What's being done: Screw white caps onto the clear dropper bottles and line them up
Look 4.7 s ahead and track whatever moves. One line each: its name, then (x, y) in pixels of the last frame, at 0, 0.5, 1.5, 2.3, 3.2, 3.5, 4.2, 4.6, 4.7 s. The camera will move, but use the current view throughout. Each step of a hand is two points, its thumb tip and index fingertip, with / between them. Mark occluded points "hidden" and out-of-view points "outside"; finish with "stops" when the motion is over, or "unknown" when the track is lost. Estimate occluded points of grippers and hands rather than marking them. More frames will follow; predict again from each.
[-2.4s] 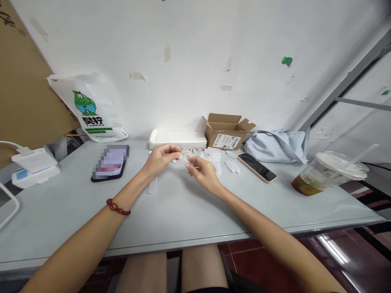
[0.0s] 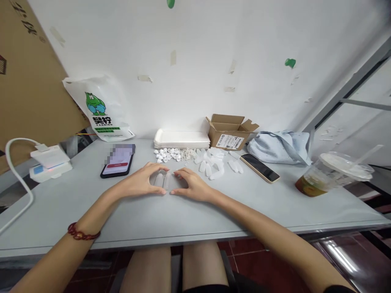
right hand: (170, 195)/(171, 176) (165, 196)/(168, 178) (164, 190)/(170, 174) (164, 189)/(169, 173) (163, 188)/(169, 171) (163, 191)/(168, 172) (170, 189)/(171, 173) stops

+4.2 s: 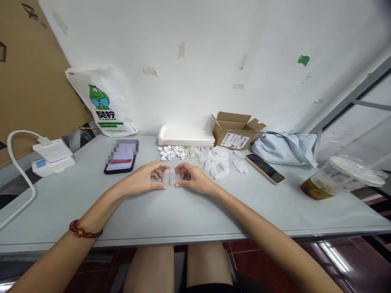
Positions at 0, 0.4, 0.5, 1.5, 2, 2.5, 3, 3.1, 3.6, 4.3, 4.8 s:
clear dropper bottle: hidden hidden hidden (239, 166) (238, 167) (235, 148) (202, 155) (201, 155) (198, 157) (194, 158) (194, 159)
small white dropper tip: hidden hidden hidden hidden hidden (184, 145) (195, 154) (196, 153) (194, 154) hidden hidden
left hand: (167, 186)/(170, 170) (166, 186)/(169, 170) (166, 187)/(169, 170) (189, 150)/(192, 151) (195, 137)/(197, 138) (188, 144)/(185, 143) (197, 154)/(195, 153) (198, 154)/(195, 154) (196, 153)/(194, 153) (191, 152)/(193, 154) (192, 156)/(191, 160)
right hand: (175, 187)/(175, 171) (173, 187)/(174, 173) (173, 187)/(174, 173) (246, 160)/(245, 157) (243, 166)/(244, 164) (235, 145)/(230, 140) (205, 153)/(205, 149) (204, 154)/(203, 150) (200, 154)/(198, 152) (195, 159)/(193, 159) (194, 161)/(189, 152)

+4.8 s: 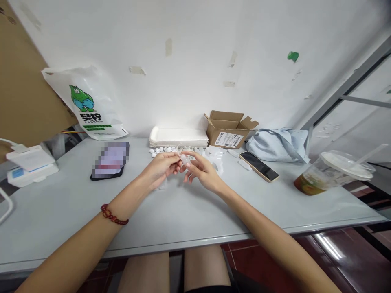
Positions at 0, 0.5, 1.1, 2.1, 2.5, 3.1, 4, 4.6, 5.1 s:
clear dropper bottle: (186, 161) (188, 159) (187, 162) (173, 178) (171, 179) (170, 180) (170, 180) (170, 177) (170, 181)
left hand: (184, 158)/(182, 162) (187, 153)/(185, 160) (183, 157)/(184, 152) (171, 187)/(178, 171) (169, 187)/(175, 173) (167, 188)/(171, 170) (172, 191)/(171, 175) (177, 186)/(172, 171) (179, 168)/(172, 162)
right hand: (185, 163)/(181, 154) (188, 160)/(185, 152) (189, 158)/(190, 156) (178, 180)/(175, 181) (174, 184)/(174, 180) (171, 190)/(172, 178) (172, 190)/(172, 178) (175, 187)/(173, 176) (219, 175)/(210, 172)

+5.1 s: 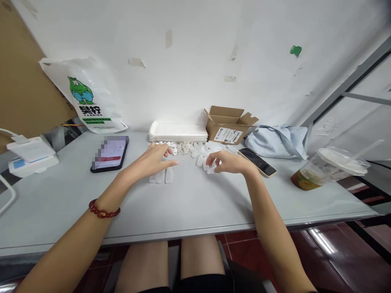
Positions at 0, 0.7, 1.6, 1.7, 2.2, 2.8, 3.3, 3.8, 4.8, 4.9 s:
clear dropper bottle: (200, 160) (200, 160) (193, 161) (194, 161) (196, 157) (190, 154) (189, 157) (187, 154) stops
left hand: (178, 162)/(171, 156) (171, 158)/(176, 157) (182, 148)/(188, 149) (182, 148)/(189, 149) (178, 143)/(187, 137) (183, 154)/(185, 152) (186, 152)/(183, 151) (186, 150)/(185, 152) (188, 155)/(185, 153) (188, 155)/(186, 151)
right hand: (217, 169)/(208, 166) (205, 164)/(201, 159) (193, 162)/(200, 165) (194, 162)/(201, 165) (195, 156)/(198, 159) (190, 158)/(186, 150) (187, 160)/(184, 153) (187, 160)/(184, 152) (186, 158)/(187, 151) (187, 155)/(188, 151)

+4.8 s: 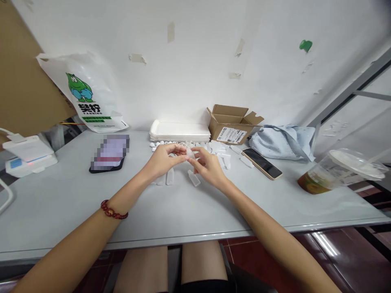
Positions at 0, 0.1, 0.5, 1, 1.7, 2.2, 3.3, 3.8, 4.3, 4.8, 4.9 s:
clear dropper bottle: (190, 154) (190, 151) (191, 155) (184, 160) (176, 174) stops
clear dropper bottle: (194, 178) (194, 178) (194, 178) (194, 178) (191, 164) (190, 163) (194, 162) (193, 161) (194, 154) stops
left hand: (190, 156)/(188, 153) (191, 156)/(188, 151) (192, 163)/(196, 147) (185, 168)/(188, 154) (180, 185)/(182, 171) (179, 186)/(181, 171) (168, 151)/(177, 148) (171, 149)/(180, 146) (175, 153)/(189, 137) (186, 164)/(198, 148) (187, 165)/(199, 149)
right hand: (189, 158)/(189, 151) (189, 155)/(190, 151) (193, 152)/(187, 151) (189, 162)/(186, 163) (191, 169)/(189, 160) (188, 167)/(189, 159) (194, 164)/(196, 159) (193, 164)/(194, 159) (192, 157)/(192, 151) (193, 156)/(193, 146) (194, 156)/(193, 147)

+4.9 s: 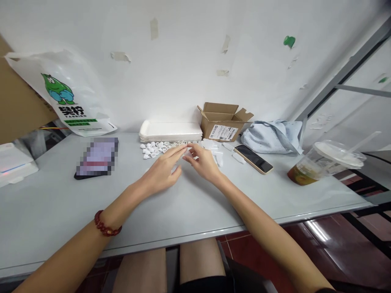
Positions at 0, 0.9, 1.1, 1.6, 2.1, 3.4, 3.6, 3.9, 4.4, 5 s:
clear dropper bottle: (188, 152) (188, 151) (187, 153) (180, 173) (176, 176) stops
clear dropper bottle: hidden hidden hidden hidden hidden (189, 158) (191, 157) (191, 158) (195, 155) (190, 150)
left hand: (179, 166)/(190, 148) (182, 161)/(191, 148) (187, 164)/(192, 147) (182, 179)/(182, 164) (178, 186)/(178, 171) (172, 155)/(173, 155) (177, 156)/(182, 156) (181, 157)/(186, 158) (176, 149)/(185, 146) (176, 141)/(179, 135)
right hand: (185, 156)/(184, 146) (185, 149)/(189, 147) (182, 153)/(190, 151) (182, 169)/(183, 170) (181, 175)/(180, 178) (189, 160)/(188, 153) (189, 160)/(189, 155) (189, 158)/(192, 156) (192, 155)/(192, 154) (188, 153)/(185, 152)

